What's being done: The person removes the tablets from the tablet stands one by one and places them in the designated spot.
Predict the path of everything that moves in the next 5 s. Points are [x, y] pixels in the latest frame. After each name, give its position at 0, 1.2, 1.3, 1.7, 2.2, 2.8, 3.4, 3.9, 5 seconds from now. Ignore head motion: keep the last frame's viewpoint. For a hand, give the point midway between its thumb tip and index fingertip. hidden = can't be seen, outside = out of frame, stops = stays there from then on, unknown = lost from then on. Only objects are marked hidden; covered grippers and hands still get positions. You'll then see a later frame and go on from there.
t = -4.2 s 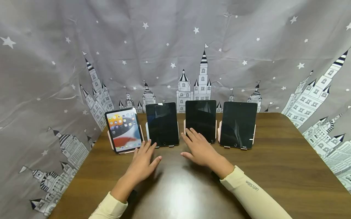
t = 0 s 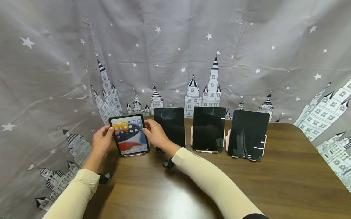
tablet with lit screen: [129, 135] [130, 145] [130, 147] [129, 155] [128, 163] [128, 171] [127, 176] [126, 181] [127, 183]
left hand: [110, 126] [111, 132] [111, 133] [113, 140] [113, 147] [112, 155] [114, 160] [114, 166] [115, 169]
right hand: [143, 126] [146, 133] [145, 136] [145, 143] [145, 151] [145, 158] [145, 163] [145, 168] [146, 171]

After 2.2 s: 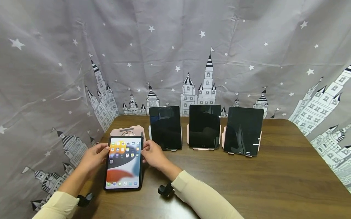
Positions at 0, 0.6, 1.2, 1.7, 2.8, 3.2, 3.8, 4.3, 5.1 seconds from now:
tablet with lit screen: [124, 162] [124, 171] [124, 176] [123, 181] [124, 183] [124, 184] [128, 187] stops
left hand: [109, 147] [109, 156] [110, 160] [110, 166] [112, 170] [112, 169] [132, 148] [148, 125] [151, 116]
right hand: [141, 150] [141, 158] [142, 163] [142, 168] [143, 171] [143, 170] [160, 147] [180, 126] [180, 115]

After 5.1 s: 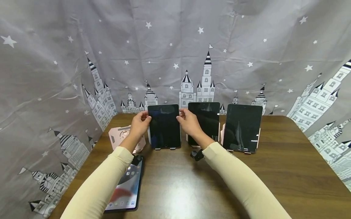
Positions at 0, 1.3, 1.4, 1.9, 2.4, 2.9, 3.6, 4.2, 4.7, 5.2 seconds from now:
black tablet with dark screen: [165, 127] [164, 129] [164, 131] [166, 139] [168, 148] [166, 157] [163, 168] [161, 177] stops
left hand: [149, 114] [147, 118] [148, 119] [150, 126] [151, 134] [150, 142] [148, 152] [146, 161] stops
right hand: [178, 113] [180, 117] [180, 119] [182, 125] [184, 132] [183, 141] [180, 153] [179, 162] [179, 164] [179, 165]

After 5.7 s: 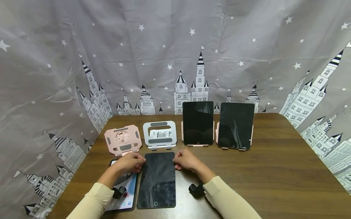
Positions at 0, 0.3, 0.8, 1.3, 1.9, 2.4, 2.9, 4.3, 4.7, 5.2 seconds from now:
black tablet with dark screen: [198, 123] [198, 123] [198, 123] [198, 123] [198, 123] [198, 123] [198, 124] [197, 144] [197, 155] [196, 168]
left hand: [145, 163] [159, 150] [177, 124] [182, 112] [184, 108] [184, 111] [184, 112] [182, 128] [181, 139] [180, 151]
right hand: [175, 162] [187, 145] [211, 121] [217, 110] [215, 109] [215, 111] [216, 113] [215, 130] [214, 141] [213, 153]

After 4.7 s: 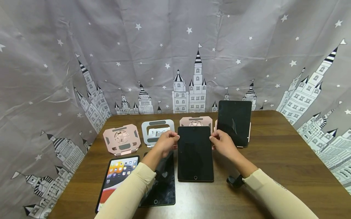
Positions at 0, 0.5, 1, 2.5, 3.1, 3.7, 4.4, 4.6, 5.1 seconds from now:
black tablet with dark screen: [195, 153] [195, 166] [196, 174] stops
left hand: [180, 137] [179, 149] [178, 158] [197, 130] [218, 111] [221, 110] [221, 112] [221, 112] [220, 115]
right hand: [212, 138] [211, 150] [211, 158] [236, 132] [257, 113] [253, 112] [254, 113] stops

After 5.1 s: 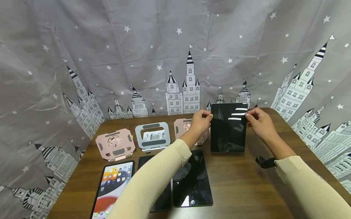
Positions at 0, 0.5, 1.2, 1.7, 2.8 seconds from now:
black tablet with dark screen: [229, 128] [229, 146] [229, 163] [230, 172] [231, 176]
left hand: [213, 116] [211, 131] [211, 147] [210, 155] [210, 160]
right hand: [248, 115] [246, 131] [243, 148] [244, 156] [245, 161]

